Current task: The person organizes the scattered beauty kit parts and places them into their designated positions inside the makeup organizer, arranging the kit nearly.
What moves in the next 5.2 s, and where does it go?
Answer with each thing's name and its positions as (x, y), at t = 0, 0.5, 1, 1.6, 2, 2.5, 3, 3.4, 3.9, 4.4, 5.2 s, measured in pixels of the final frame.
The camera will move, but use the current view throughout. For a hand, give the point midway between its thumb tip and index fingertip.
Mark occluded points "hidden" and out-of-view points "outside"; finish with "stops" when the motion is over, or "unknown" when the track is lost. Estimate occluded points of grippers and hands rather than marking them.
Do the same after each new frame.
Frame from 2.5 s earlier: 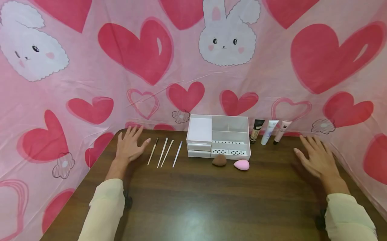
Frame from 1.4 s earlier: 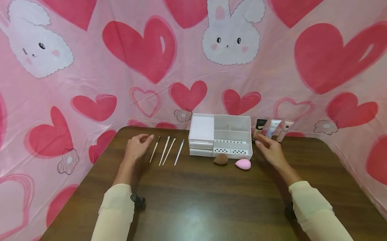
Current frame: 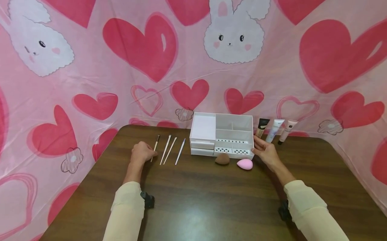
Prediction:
dark-tipped makeup brush with tan handle: (155, 148) (155, 148) (157, 145) (161, 142) (166, 139) (172, 136) (183, 130) (187, 128) (194, 123) (201, 121) (211, 126)
left hand: (153, 155) (154, 155) (155, 153) (158, 150) (164, 146) (170, 143) (182, 138) (187, 134) (194, 130) (200, 128) (210, 133)

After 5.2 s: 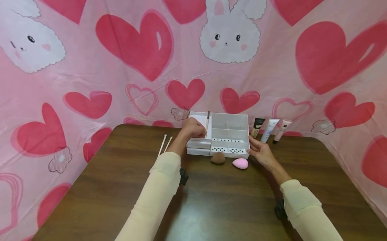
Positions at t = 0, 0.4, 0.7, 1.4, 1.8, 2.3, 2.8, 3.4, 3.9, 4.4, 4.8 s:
left hand: (206, 133) (208, 134) (208, 134) (205, 131) (200, 128) (183, 131) (165, 139) (157, 152) (158, 153) stops

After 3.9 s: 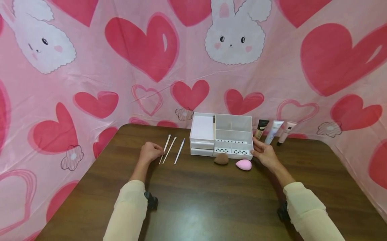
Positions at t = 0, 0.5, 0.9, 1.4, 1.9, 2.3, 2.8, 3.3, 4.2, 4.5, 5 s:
slim cream makeup brush: (164, 149) (164, 150) (164, 150) (166, 149) (168, 144) (172, 141) (177, 137) (181, 132) (194, 121) (198, 119) (203, 119)
left hand: (162, 153) (162, 154) (163, 154) (166, 154) (166, 149) (171, 145) (176, 141) (180, 137) (193, 126) (198, 124) (204, 125)

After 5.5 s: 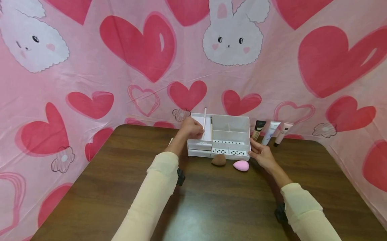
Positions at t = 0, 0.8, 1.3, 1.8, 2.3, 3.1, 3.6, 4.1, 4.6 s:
slim cream makeup brush: (171, 142) (171, 142) (171, 142) (171, 142) (171, 142) (171, 142) (171, 142) (171, 142) (166, 155)
left hand: (203, 132) (205, 135) (205, 135) (205, 134) (198, 130) (174, 137) (165, 148) (165, 153) (166, 154)

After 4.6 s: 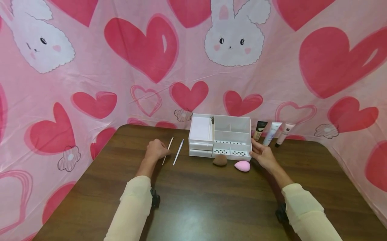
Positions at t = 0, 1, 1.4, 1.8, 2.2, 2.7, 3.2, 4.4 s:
slim cream makeup brush: (167, 151) (169, 152) (173, 149) (175, 143) (178, 139) (182, 133) (190, 125) (204, 123)
left hand: (167, 153) (169, 157) (172, 153) (175, 147) (178, 143) (183, 138) (190, 129) (204, 128)

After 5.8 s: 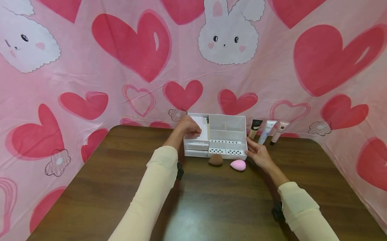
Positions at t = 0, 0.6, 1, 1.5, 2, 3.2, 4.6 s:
left hand: (200, 132) (199, 129) (197, 127) (185, 131) (175, 142) (172, 157) (171, 155)

